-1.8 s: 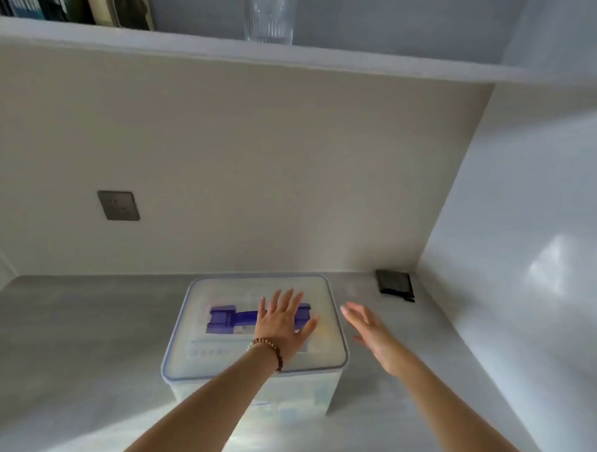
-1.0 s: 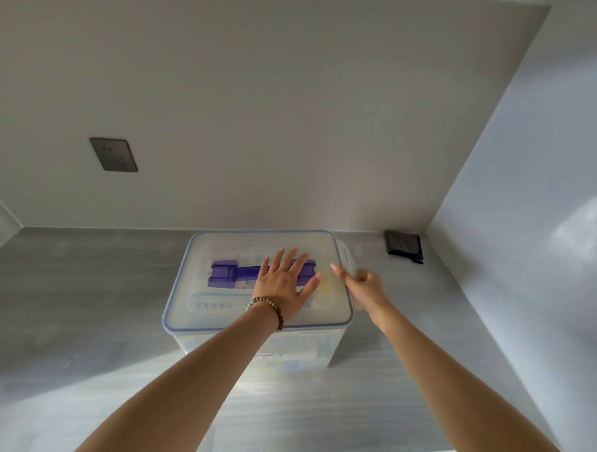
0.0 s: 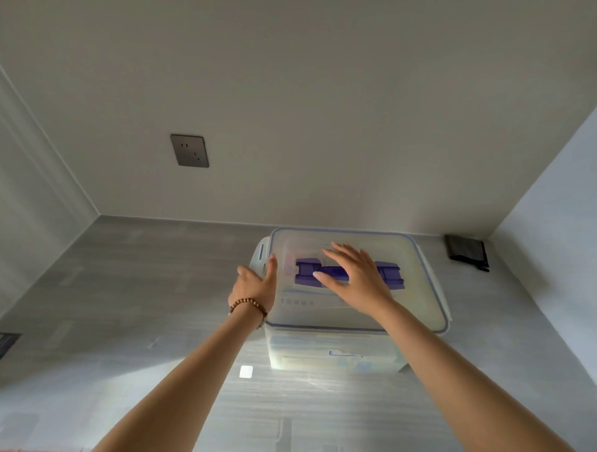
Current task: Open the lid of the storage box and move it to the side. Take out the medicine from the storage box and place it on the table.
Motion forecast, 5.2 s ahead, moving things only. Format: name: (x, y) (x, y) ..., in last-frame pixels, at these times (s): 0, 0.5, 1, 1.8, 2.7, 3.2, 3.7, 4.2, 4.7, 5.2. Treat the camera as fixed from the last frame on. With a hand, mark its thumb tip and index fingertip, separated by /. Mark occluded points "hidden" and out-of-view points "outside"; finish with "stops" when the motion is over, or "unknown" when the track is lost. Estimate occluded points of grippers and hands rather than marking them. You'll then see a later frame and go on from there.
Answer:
clear plastic lid with purple handle: (353, 278) (353, 278) (353, 278) (348, 277) (543, 279) (487, 319) (480, 324) stops
left hand: (273, 255)/(252, 275) (350, 294)/(345, 263) (351, 295)/(345, 264) (296, 266)/(256, 258) (486, 257)/(434, 241) (447, 305)/(405, 293) (437, 313)/(403, 300) (507, 271)/(482, 245) (351, 250)/(336, 226) (338, 277)/(332, 257)
right hand: (317, 272)/(323, 247) (419, 321)/(458, 344) (395, 323)/(392, 344) (401, 269)/(426, 259) outside (531, 317)/(541, 308) (523, 322)/(537, 313) (538, 267)/(542, 240) (397, 238)/(396, 210) (355, 261)/(363, 270)

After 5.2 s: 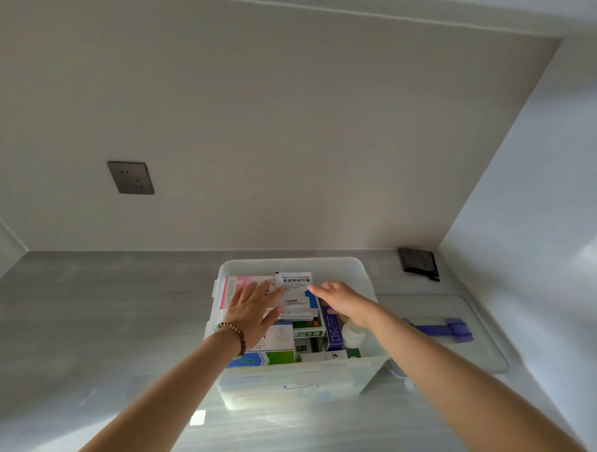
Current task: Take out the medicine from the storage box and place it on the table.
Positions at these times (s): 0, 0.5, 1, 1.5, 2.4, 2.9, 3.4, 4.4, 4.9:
bunch of white and blue medicine sachets: (296, 294) (299, 294) (311, 282) (460, 301) (539, 425) (530, 395) (533, 396) (550, 401) (545, 414)
left hand: (288, 306)/(284, 284) (279, 309)/(282, 286) (290, 289)/(277, 269) (442, 292)/(420, 290) (515, 406)/(505, 421) (505, 379)/(493, 390) (510, 383)/(495, 389) (509, 382)/(477, 377) (460, 281)/(439, 269)
right hand: (308, 286)/(318, 293) (289, 285)/(302, 297) (300, 273)/(301, 279) (456, 288)/(440, 291) (527, 399)/(524, 411) (518, 371)/(513, 381) (529, 385)/(519, 378) (539, 390)/(531, 376) (487, 302)/(483, 278)

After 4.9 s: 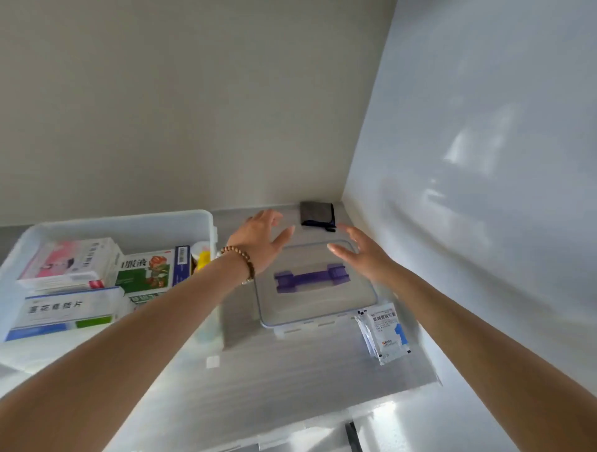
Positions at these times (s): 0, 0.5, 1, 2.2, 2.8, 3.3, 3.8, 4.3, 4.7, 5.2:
stack of pink and white medicine boxes: (70, 263) (70, 263) (70, 263) (111, 209) (332, 303) (328, 350) (325, 354) (329, 369) stops
left hand: (292, 225)/(282, 216) (74, 239)/(61, 220) (47, 271)/(57, 256) (61, 202)/(73, 192) (313, 307)/(310, 305) (319, 352)/(314, 351) (313, 351)/(300, 345) (297, 277)/(287, 265) (138, 241)/(134, 224) (76, 280)/(81, 261)
right hand: (329, 245)/(337, 223) (141, 223)/(161, 200) (90, 273)/(124, 270) (118, 201)/(118, 202) (342, 298)/(332, 294) (339, 344)/(334, 352) (338, 346)/(335, 342) (318, 267)/(325, 256) (180, 234)/(194, 222) (134, 276)/(154, 281)

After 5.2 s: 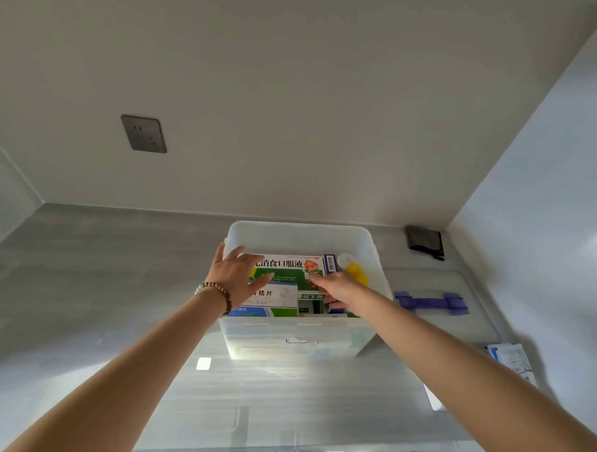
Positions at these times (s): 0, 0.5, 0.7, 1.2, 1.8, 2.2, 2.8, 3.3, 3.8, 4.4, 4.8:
large green and white medicine box: (283, 272) (280, 272) (282, 267) (292, 259) (442, 261) (501, 350) (467, 375) stops
left hand: (273, 272)/(265, 254) (276, 279)/(266, 262) (275, 277)/(262, 267) (272, 259)/(261, 238) (404, 254)/(375, 225) (454, 341)/(434, 320) (431, 370)/(408, 349) (460, 327)/(437, 299) (317, 253)/(304, 230) (246, 269)/(225, 242) (248, 271)/(226, 241)
right hand: (307, 274)/(313, 280) (303, 269)/(311, 274) (314, 264)/(316, 269) (323, 260)/(321, 262) (489, 276)/(474, 272) (527, 346)/(519, 345) (491, 372)/(492, 374) (495, 346)/(497, 328) (395, 267)/(396, 249) (282, 289)/(288, 288) (271, 303)/(271, 297)

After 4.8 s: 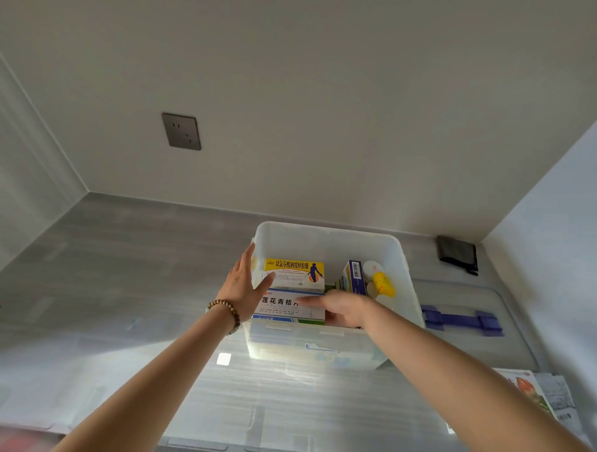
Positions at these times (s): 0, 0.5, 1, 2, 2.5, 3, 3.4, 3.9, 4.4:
white, blue and green medicine box: (289, 307) (288, 305) (331, 280) (364, 406) (365, 418) stops
pair of white, blue and green medicine boxes: hidden hidden (289, 308) (289, 308) (289, 308) (289, 308) (289, 308) (293, 303) (379, 296)
left hand: (272, 273)/(253, 242) (272, 275)/(253, 243) (303, 262)/(297, 251) (341, 394)/(326, 385) (295, 363)/(287, 361) (223, 274)/(225, 275) (273, 272)/(255, 253) (272, 271)/(257, 254) (337, 258)/(343, 260)
right hand: (293, 307)/(293, 300) (296, 300)/(303, 294) (342, 267)/(338, 269) (376, 399)/(382, 394) (362, 386)/(363, 373) (305, 301)/(301, 290) (297, 296)/(302, 290) (295, 303)/(294, 291) (392, 284)/(373, 278)

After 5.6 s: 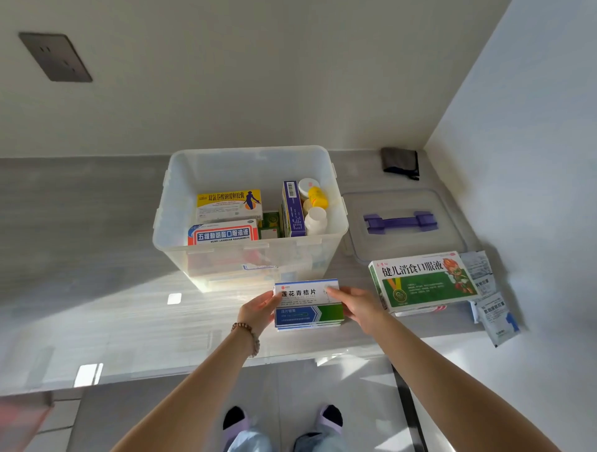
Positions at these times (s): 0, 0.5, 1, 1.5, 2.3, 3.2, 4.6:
red and white medicine box: (223, 234) (223, 234) (223, 234) (223, 234) (229, 241) (308, 250) (312, 294)
left hand: (282, 295)/(283, 296) (281, 290)/(267, 289) (182, 281)/(155, 258) (204, 205)/(166, 165) (218, 204)/(180, 174) (270, 229)/(271, 226) (270, 276)/(264, 281)
right hand: (325, 291)/(326, 293) (328, 283)/(343, 277) (306, 214)/(318, 171) (227, 215)/(235, 201) (235, 235)/(247, 227) (333, 213)/(330, 220) (340, 261)/(349, 246)

